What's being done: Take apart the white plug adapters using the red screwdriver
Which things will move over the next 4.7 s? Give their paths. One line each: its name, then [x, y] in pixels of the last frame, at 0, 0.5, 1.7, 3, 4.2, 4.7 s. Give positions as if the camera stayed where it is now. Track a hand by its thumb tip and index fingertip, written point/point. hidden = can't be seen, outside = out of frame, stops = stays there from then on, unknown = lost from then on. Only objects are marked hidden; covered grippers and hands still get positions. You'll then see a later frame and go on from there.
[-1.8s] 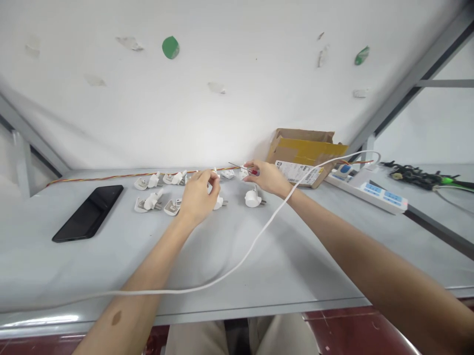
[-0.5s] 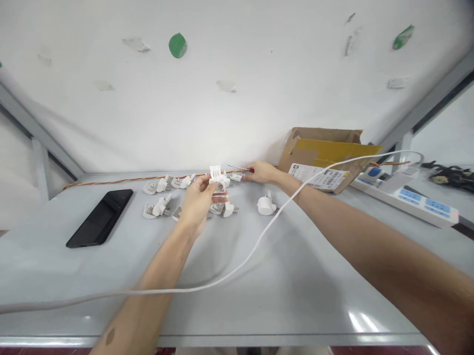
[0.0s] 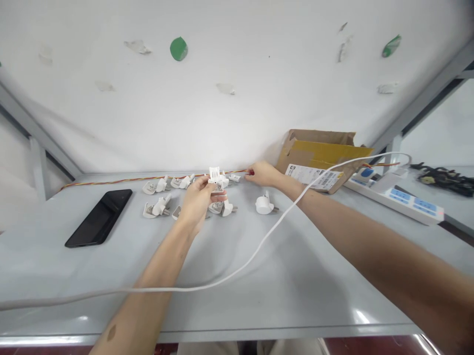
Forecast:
red screwdriver: [244, 172] [241, 172] [233, 177] [240, 173] [243, 176] [236, 174]
left hand: [219, 183]/[221, 179] [225, 185]/[227, 177] [229, 188]/[230, 179] [216, 180]/[215, 178] [214, 180]/[214, 179] [207, 177]/[214, 176]
right hand: [245, 178]/[250, 180] [236, 169]/[233, 168] [226, 179]/[228, 174] [236, 180]/[239, 179] [237, 186]/[239, 179] [226, 182]/[230, 168]

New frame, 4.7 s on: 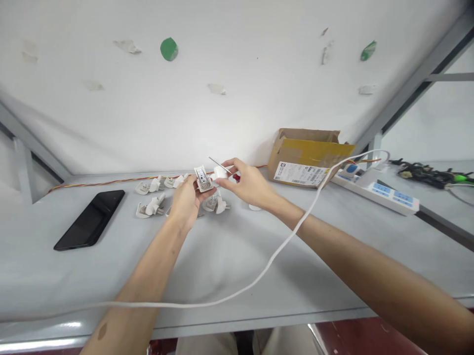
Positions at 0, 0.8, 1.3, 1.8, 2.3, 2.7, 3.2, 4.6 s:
red screwdriver: [228, 172] [209, 186] [210, 186] [222, 186] [232, 194] [244, 180] [264, 170] [259, 172]
white plug adapter: [203, 179] [203, 179] [203, 179] [210, 176] [222, 180] [213, 176] [208, 178] [201, 178]
white plug head: [219, 173] [210, 180] [210, 181] hidden hidden hidden hidden hidden
left hand: [200, 175]/[206, 174] [201, 176]/[205, 175] [202, 177]/[207, 176] [221, 180]/[218, 171] [229, 191]/[226, 173] [217, 188]/[219, 177] [218, 179]/[209, 169] [211, 171]/[206, 173]
right hand: [218, 180]/[222, 166] [208, 190]/[206, 176] [209, 190]/[206, 176] [217, 190]/[213, 176] [231, 194]/[226, 182] [230, 188]/[238, 176] [264, 172]/[263, 167] [255, 169]/[254, 169]

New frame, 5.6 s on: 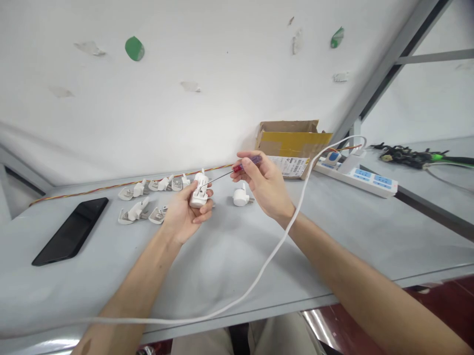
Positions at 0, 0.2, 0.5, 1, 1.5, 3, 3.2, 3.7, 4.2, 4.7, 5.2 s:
red screwdriver: [236, 170] [235, 171] [233, 173] [233, 173] [232, 173] [217, 190] stops
white plug adapter: [199, 191] [199, 191] [198, 191] [201, 191] [195, 191] [178, 185] stops
left hand: [200, 181]/[209, 184] [200, 182]/[207, 183] [200, 182]/[206, 182] [202, 183]/[212, 183] [196, 181]/[206, 180] [185, 177]/[179, 177] [187, 180]/[180, 178] [187, 182]/[177, 176] [185, 180]/[177, 178] [186, 180]/[177, 178] [188, 182]/[181, 179]
right hand: [246, 158]/[239, 156] [245, 160]/[237, 158] [243, 161]/[236, 159] [243, 161]/[236, 159] [241, 161]/[236, 161] [218, 194]/[220, 188] [221, 188]/[222, 192] [220, 191]/[219, 191] [219, 193]/[220, 191] [218, 195]/[219, 187] [221, 188]/[221, 193]

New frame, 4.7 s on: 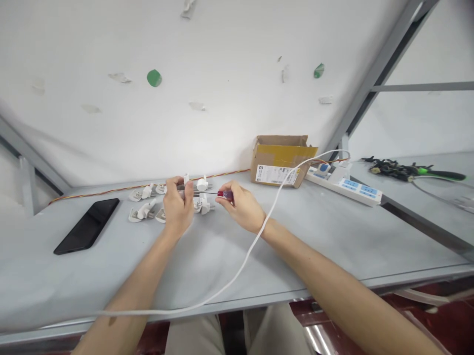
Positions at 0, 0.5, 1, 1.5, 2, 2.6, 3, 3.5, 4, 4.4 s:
left hand: [190, 184]/[183, 181] [192, 185]/[186, 183] [191, 184]/[188, 183] [181, 180]/[185, 185] [179, 181]/[183, 183] [179, 181]/[184, 185] [182, 182]/[187, 187] [185, 181]/[185, 184] [192, 185]/[185, 182] [194, 187]/[187, 183]
right hand: [217, 198]/[219, 191] [220, 192]/[220, 196] [216, 197]/[221, 200] [215, 200]/[218, 198] [214, 204]/[216, 199] [213, 203]/[215, 196] [216, 197]/[219, 203] [215, 200]/[217, 198] [219, 197]/[217, 195] [220, 193]/[218, 193]

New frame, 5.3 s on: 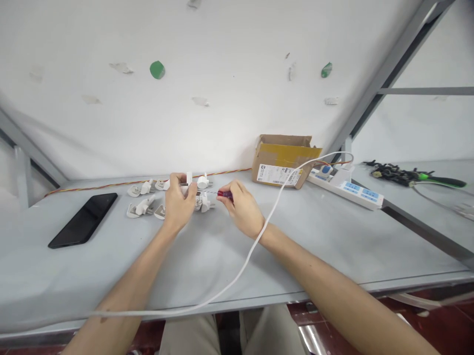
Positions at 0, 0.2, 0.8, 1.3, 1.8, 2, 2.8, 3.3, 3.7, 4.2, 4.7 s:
red screwdriver: [218, 194] [219, 192] [219, 191] [219, 193] [219, 193] [219, 191] [218, 191] [251, 167] [254, 165] [260, 164] [240, 172]
white plug adapter: [187, 184] [187, 184] [187, 184] [187, 185] [186, 184] [187, 184] [185, 183] [206, 172] [236, 173] [235, 179] [235, 179]
left hand: [193, 184]/[187, 180] [194, 184]/[188, 179] [195, 184]/[189, 180] [194, 183]/[187, 180] [194, 183]/[188, 180] [195, 183]/[188, 180] [193, 182]/[187, 179] [214, 170]/[205, 167] [243, 172]/[237, 174] [234, 162]/[228, 165] [181, 187]/[182, 186]
right hand: [220, 196]/[220, 194] [219, 193]/[220, 195] [221, 193]/[220, 194] [219, 195]/[220, 194] [221, 195]/[220, 193] [222, 192]/[221, 193] [220, 193]/[219, 193] [256, 169]/[251, 172] [258, 168]/[254, 168] [262, 166]/[256, 167] [243, 178]/[241, 175]

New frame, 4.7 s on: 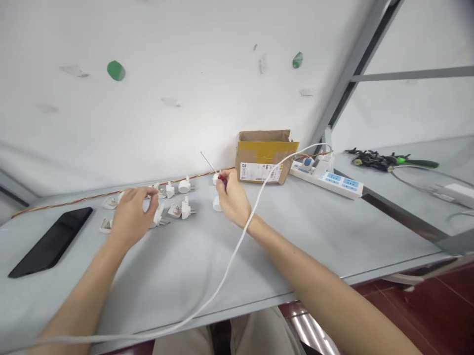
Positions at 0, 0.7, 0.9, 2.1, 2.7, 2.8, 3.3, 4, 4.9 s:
red screwdriver: [218, 175] [190, 213] [188, 212] [197, 205] [198, 200] [199, 201] [195, 207] [209, 191] [196, 204]
white plug adapter: hidden [181, 210] [181, 210] [190, 208] [186, 201] [185, 200] [181, 203] [174, 201] [138, 194]
left hand: [156, 196]/[158, 194] [177, 217]/[180, 204] [178, 218]/[183, 208] [179, 214]/[181, 202] [175, 205]/[176, 204] [176, 204]/[177, 210] [181, 204]/[187, 215] [175, 201]/[179, 205] [145, 193]/[146, 193]
right hand: [221, 180]/[219, 177] [187, 218]/[187, 202] [187, 218]/[185, 201] [191, 212]/[195, 199] [188, 207]/[194, 193] [187, 208]/[195, 194] [180, 216]/[191, 202] [202, 191]/[205, 197] [188, 213]/[196, 210]

